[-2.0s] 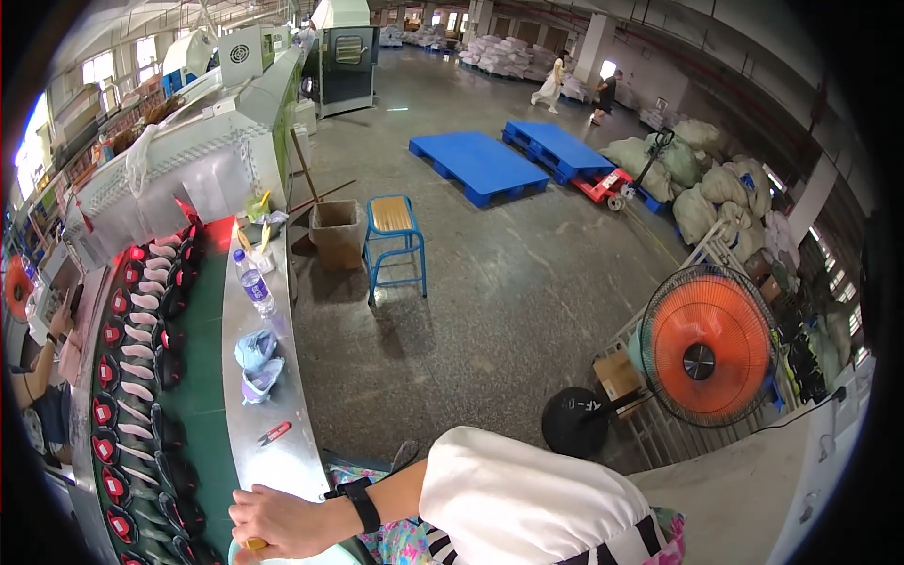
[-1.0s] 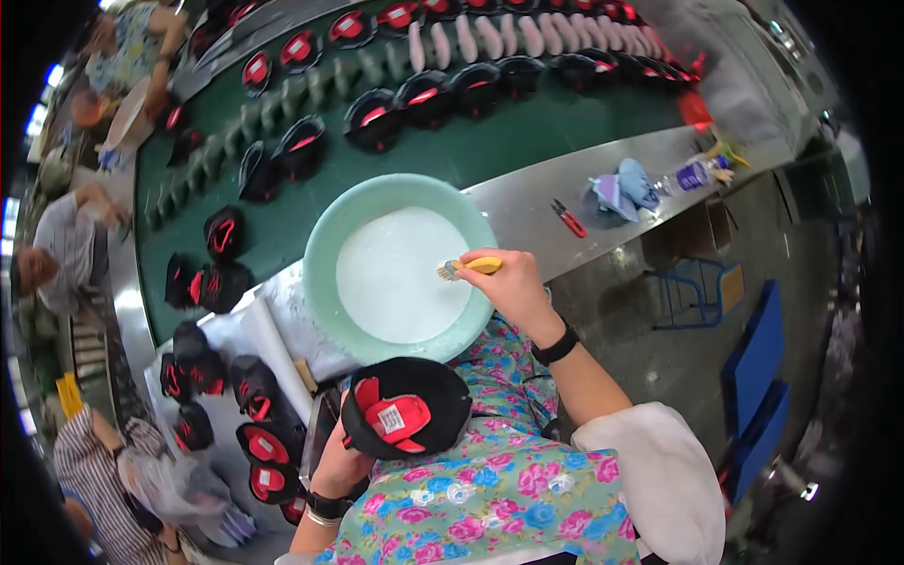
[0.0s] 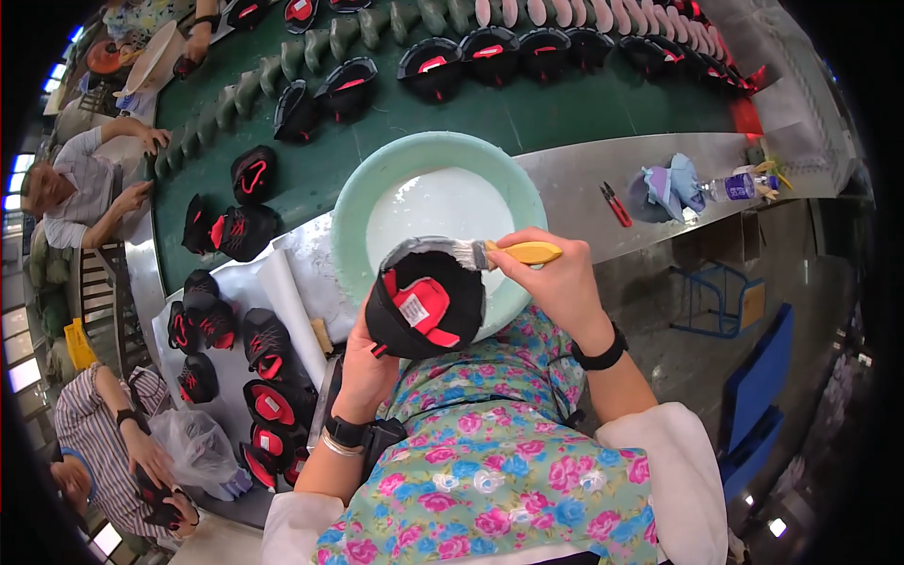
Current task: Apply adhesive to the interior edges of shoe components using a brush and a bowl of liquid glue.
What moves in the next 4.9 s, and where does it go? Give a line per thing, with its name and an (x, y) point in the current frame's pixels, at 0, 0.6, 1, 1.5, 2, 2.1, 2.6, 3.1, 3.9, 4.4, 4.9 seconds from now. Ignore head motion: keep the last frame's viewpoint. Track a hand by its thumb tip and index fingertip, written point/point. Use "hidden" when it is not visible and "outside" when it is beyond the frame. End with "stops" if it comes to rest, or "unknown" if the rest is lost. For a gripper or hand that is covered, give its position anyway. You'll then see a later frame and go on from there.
yellow-handled glue brush: (508, 254) (516, 260) (443, 334) (553, 272) (499, 226) (500, 220) (495, 228) (397, 309) (455, 254) (401, 289) (460, 308)
black shoe upper with red lining: (427, 299) (409, 281) (423, 341) (374, 275) (254, 140) (283, 128) stops
black shoe upper with red lining: (253, 172) (253, 172) (253, 172) (253, 172) (253, 172) (253, 172) (259, 176) (296, 271) (382, 419) (383, 331) (369, 299)
left hand: (402, 327)/(389, 279) (378, 309)/(359, 266) (401, 316)/(423, 293) (328, 301)/(340, 280) (247, 161)/(235, 156) (251, 158)/(244, 158) (279, 195)/(256, 188) (323, 315)/(312, 245) (375, 431)/(386, 396) (366, 342)/(368, 305) (361, 334)/(339, 286)
right hand: (497, 259)/(499, 247) (502, 262)/(511, 260) (437, 338)/(429, 319) (540, 256)/(550, 269) (491, 211)/(502, 220) (489, 206)/(499, 216) (487, 211)/(494, 223) (362, 336)/(347, 284) (444, 256)/(453, 250) (405, 294)/(400, 271) (443, 304)/(457, 303)

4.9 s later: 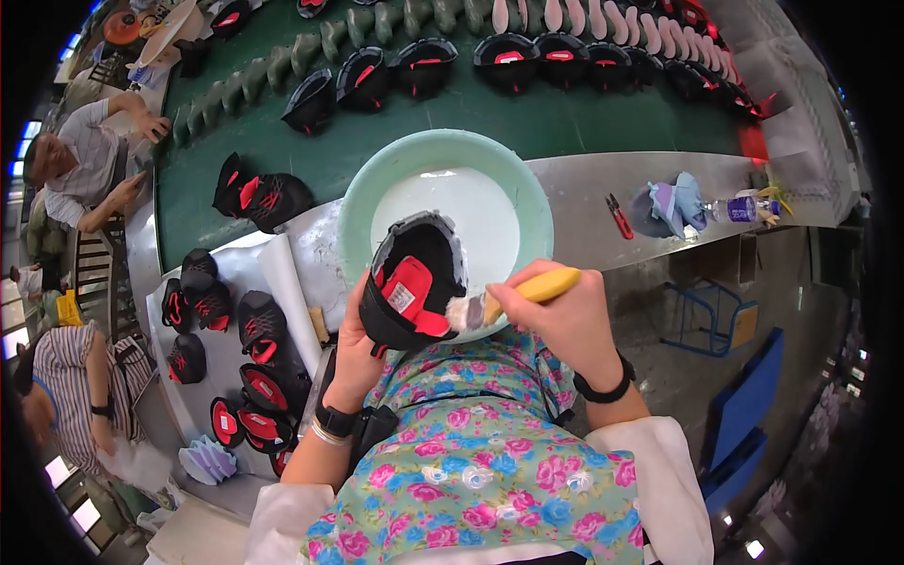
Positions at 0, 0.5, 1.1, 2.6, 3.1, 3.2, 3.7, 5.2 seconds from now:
yellow-handled glue brush: (514, 297) (526, 251) (542, 279) hidden (373, 307) (393, 331) (518, 238) (532, 254)
black shoe upper with red lining: (414, 282) (406, 303) (388, 270) hidden (302, 114) stops
black shoe upper with red lining: (230, 185) (230, 185) (230, 185) hidden (333, 218) (351, 264) (432, 409) (413, 280)
left hand: (394, 320)/(374, 267) (369, 300)/(393, 290) (345, 278)/(360, 267) (326, 137)/(329, 119) (302, 292)/(290, 234) (341, 331)/(301, 265) (425, 435)/(438, 397) (369, 303)/(379, 272)
right hand: (499, 291)/(510, 292) (507, 259)/(510, 248) (529, 263)/(541, 273) (341, 221)/(342, 203) (373, 337)/(361, 292) (398, 372)/(368, 315) (502, 231)/(503, 234) (515, 258)/(522, 253)

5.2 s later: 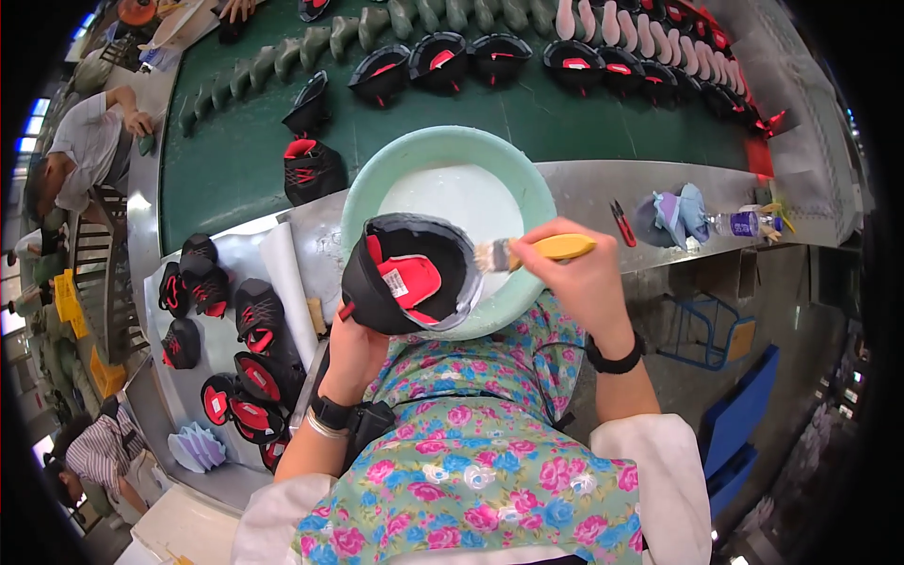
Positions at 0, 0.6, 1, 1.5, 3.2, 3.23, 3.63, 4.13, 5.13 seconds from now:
yellow-handled glue brush: (534, 251) (505, 271) (544, 240) (502, 216) (440, 252) (430, 260) (480, 274) (487, 255) (515, 231)
black shoe upper with red lining: (411, 274) (437, 336) (255, 158) (274, 122) stops
black shoe upper with red lining: (314, 171) (314, 171) (314, 171) (312, 166) (383, 303) (387, 303) (383, 292) (370, 284) (248, 174)
left hand: (365, 295)/(377, 264) (403, 307)/(427, 305) (264, 189)/(251, 175) (313, 155)/(302, 179) (360, 327)/(370, 298) (365, 327)/(375, 297) (361, 316)/(362, 278) (333, 299)/(345, 269) (252, 202)/(243, 189)
right hand: (516, 254)/(524, 250) (491, 266)/(507, 270) (538, 224)/(545, 233) (504, 192)/(504, 210) (442, 263)/(440, 240) (429, 275)/(424, 249) (468, 271)/(480, 267) (475, 254)/(483, 249) (510, 211)/(520, 222)

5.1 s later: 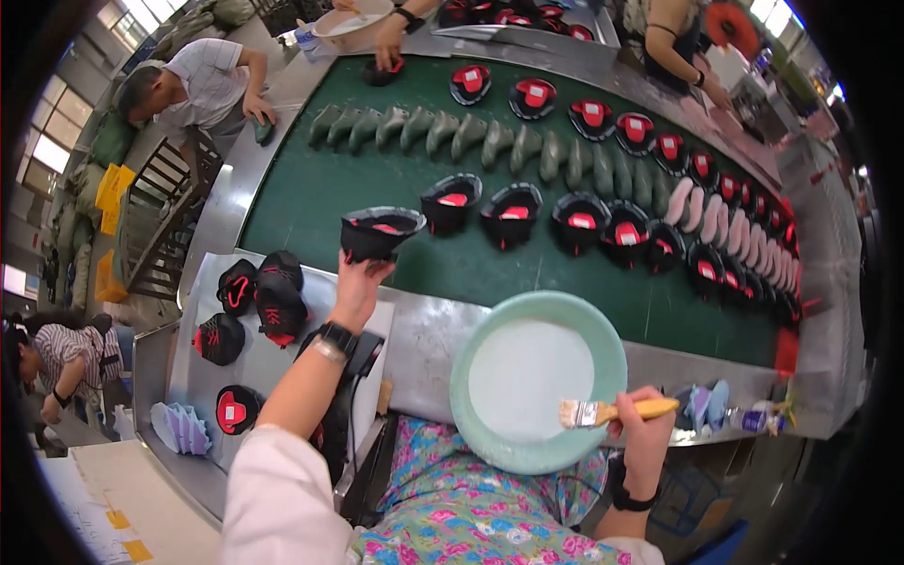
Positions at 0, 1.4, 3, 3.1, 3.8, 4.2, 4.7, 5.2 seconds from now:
yellow-handled glue brush: (617, 411) (481, 470) (560, 416) (558, 420) (583, 414) (535, 411) (586, 409) (596, 379)
black shoe upper with red lining: (380, 233) (422, 196) stops
black shoe upper with red lining: (282, 312) (437, 388) (474, 416) (472, 415) (459, 410) (472, 451) (367, 245) (377, 190)
left hand: (369, 259)/(364, 241) (417, 379)/(439, 309) (451, 434)/(455, 391) (451, 434)/(455, 389) (427, 401)/(446, 388) (455, 415)/(483, 417) (353, 267)/(345, 245) (301, 280)/(275, 247)
right hand: (620, 396)/(623, 406) (451, 471)/(455, 443) (554, 415)/(560, 411) (552, 418)/(559, 415) (568, 415)/(574, 409) (525, 419)/(531, 412) (587, 396)/(591, 405) (606, 349)/(599, 364)

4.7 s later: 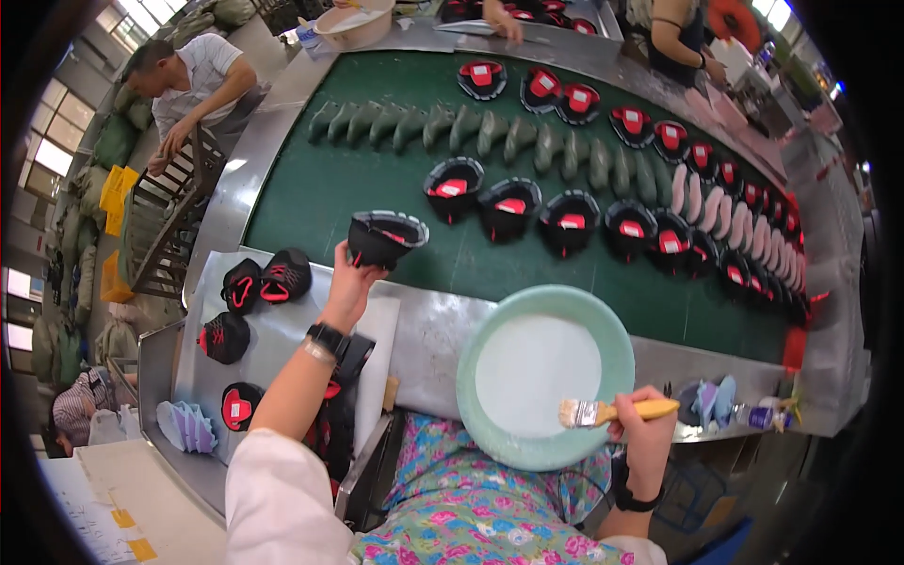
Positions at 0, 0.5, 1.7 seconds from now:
yellow-handled glue brush: (617, 411) (628, 380) (512, 456)
black shoe upper with red lining: (386, 239) (395, 181) (395, 181)
black shoe upper with red lining: (285, 275) (286, 258) (456, 466)
left hand: (372, 262)/(363, 238) (314, 275)/(286, 240) (424, 490)/(413, 424)
right hand: (619, 398)/(623, 407) (638, 350)/(631, 365) (495, 456)/(503, 443)

